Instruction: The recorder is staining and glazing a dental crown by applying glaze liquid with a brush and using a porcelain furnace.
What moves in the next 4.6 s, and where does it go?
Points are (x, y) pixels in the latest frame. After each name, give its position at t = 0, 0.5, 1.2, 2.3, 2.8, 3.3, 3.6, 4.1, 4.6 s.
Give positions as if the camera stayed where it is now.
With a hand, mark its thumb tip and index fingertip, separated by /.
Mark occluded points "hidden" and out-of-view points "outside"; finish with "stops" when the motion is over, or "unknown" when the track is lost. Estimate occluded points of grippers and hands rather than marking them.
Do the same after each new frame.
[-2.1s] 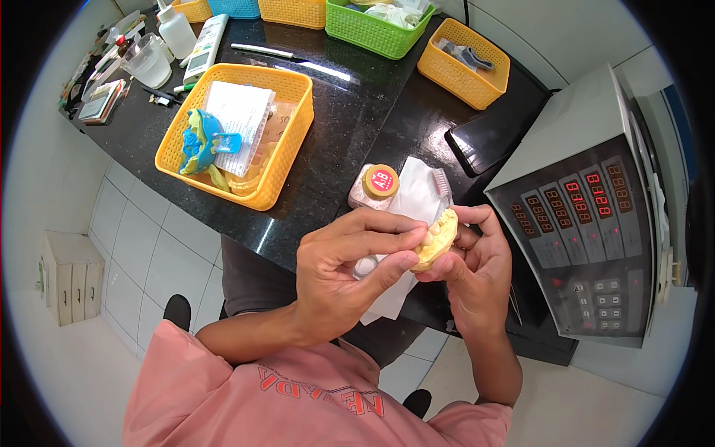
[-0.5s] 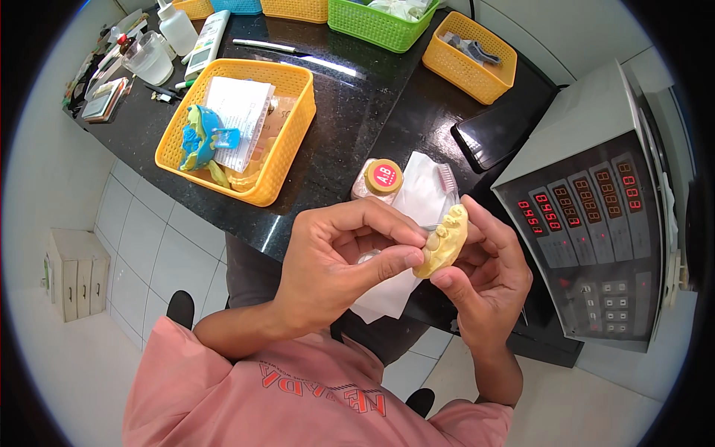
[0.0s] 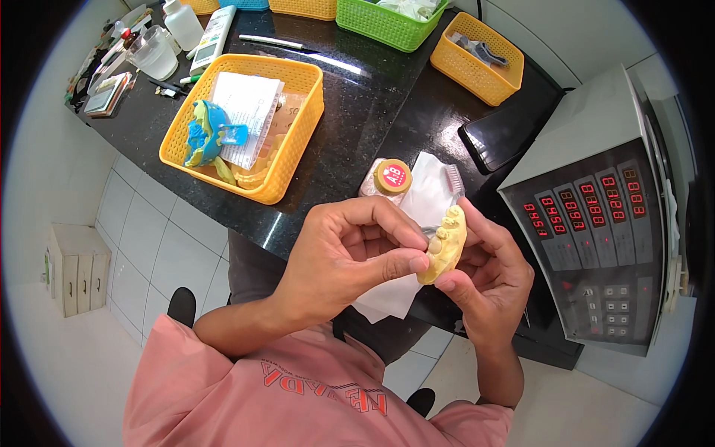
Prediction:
small porcelain dental crowns: (433, 247) (432, 249) (430, 248) (416, 242) (419, 243) (423, 247) stops
left hand: (423, 263)/(416, 241) (418, 267)/(415, 250) (414, 260)/(414, 233) (403, 232)/(409, 216) (413, 243)/(410, 208) (418, 250)/(410, 212) (420, 251)/(413, 219) (416, 245)/(414, 225) (415, 246)/(413, 232)
right hand: (428, 279)/(461, 199) (426, 280)/(457, 198) (426, 269)/(460, 201) (444, 264)/(472, 198) (431, 270)/(456, 208) (419, 275)/(455, 210) (420, 273)/(456, 206) (423, 274)/(462, 204) (418, 286)/(460, 214)

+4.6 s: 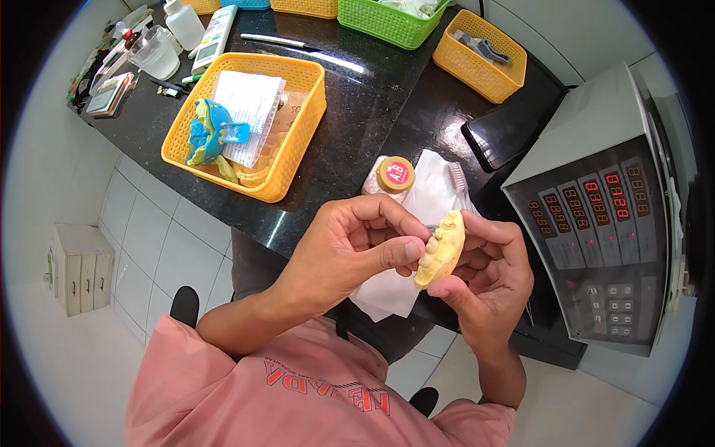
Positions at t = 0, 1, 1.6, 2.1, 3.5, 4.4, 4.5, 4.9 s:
yellow plaster dental model: (444, 250) (445, 253) (445, 244) (441, 253) (430, 251) (425, 256) (425, 256) (497, 217)
small porcelain dental crowns: (430, 248) (436, 248) (432, 245) (428, 254) (378, 270) (500, 118) (515, 97) hidden
left hand: (420, 245)/(418, 231) (422, 251)/(427, 235) (421, 249)/(421, 232) (421, 262)/(421, 229) (373, 271)/(377, 241) (521, 130)/(502, 101) (532, 120)/(514, 92) (538, 82)/(525, 66)
right hand: (422, 285)/(465, 213) (425, 289)/(470, 216) (423, 276)/(463, 211) (428, 275)/(462, 244) (424, 270)/(443, 245) (445, 258)/(473, 225) (427, 267)/(452, 232) (495, 230)/(513, 182)

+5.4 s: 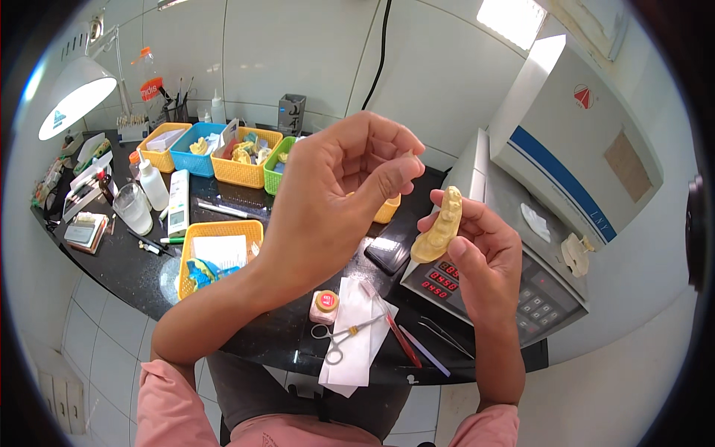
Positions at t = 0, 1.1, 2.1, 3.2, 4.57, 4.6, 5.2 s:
yellow plaster dental model: (440, 227) (463, 192) (464, 192) (468, 200) (393, 345) stops
small porcelain dental crowns: hidden (444, 187) (449, 189) hidden (382, 353) stops
left hand: (419, 164)/(415, 149) (446, 187)/(441, 173) (447, 195)/(433, 177) (444, 204)/(438, 191) (376, 361)/(377, 341) (377, 361)/(377, 341) (374, 356)/(375, 338)
right hand: (447, 234)/(438, 192) (453, 212)/(473, 161) (447, 214)/(481, 159) (443, 222)/(486, 172) (394, 356)/(402, 325) stops

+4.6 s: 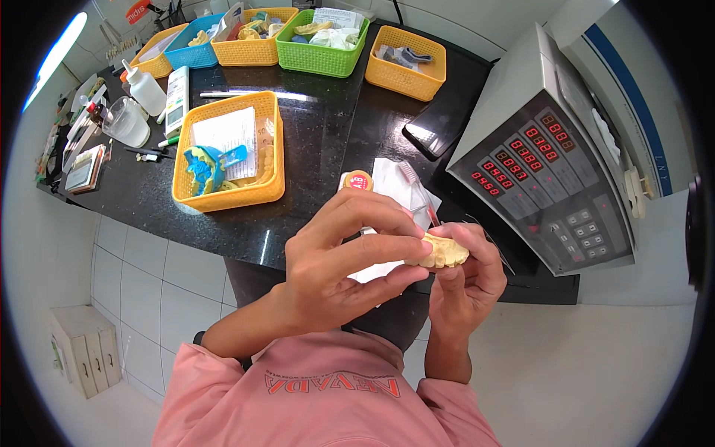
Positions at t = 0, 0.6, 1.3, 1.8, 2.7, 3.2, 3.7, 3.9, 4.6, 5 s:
yellow plaster dental model: (444, 253) (438, 249) (427, 257) (431, 254) (425, 255) (423, 254) (422, 250) (423, 247) (423, 250) (416, 245)
small porcelain dental crowns: (426, 260) (423, 256) (418, 257) (415, 258) (413, 260) (413, 258) (412, 254) (412, 247) stops
left hand: (417, 270)/(421, 245) (414, 263)/(419, 239) (405, 266)/(410, 253) (411, 269)/(410, 246) (405, 270)/(406, 244) (408, 268)/(410, 239) (403, 265)/(409, 243) (402, 260)/(409, 235) (407, 267)/(409, 238) (404, 262)/(408, 228)
right hand: (440, 267)/(453, 226) (438, 267)/(449, 221) (412, 266)/(435, 240) (423, 266)/(437, 236) (425, 267)/(434, 235) (426, 264)/(433, 233) (425, 260)/(431, 233) (428, 257)/(429, 230) (428, 260)/(430, 229) (432, 249)/(426, 229)

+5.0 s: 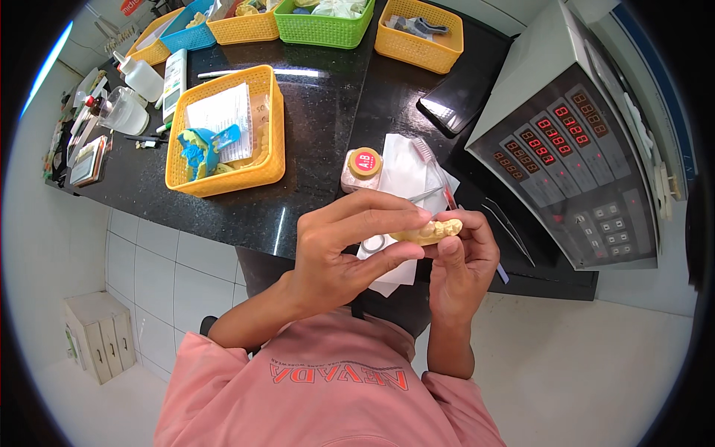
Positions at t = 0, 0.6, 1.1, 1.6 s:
yellow plaster dental model: (430, 232) (426, 221) (434, 216) (427, 214)
small porcelain dental crowns: (427, 229) (425, 212) (426, 212) (419, 214)
left hand: (417, 252)/(421, 214) (424, 241)/(421, 206) (418, 229)/(419, 200) (413, 217)/(409, 200)
right hand: (448, 239)/(443, 215) (436, 223)/(437, 200) (438, 226)/(458, 193) (415, 241)/(445, 199)

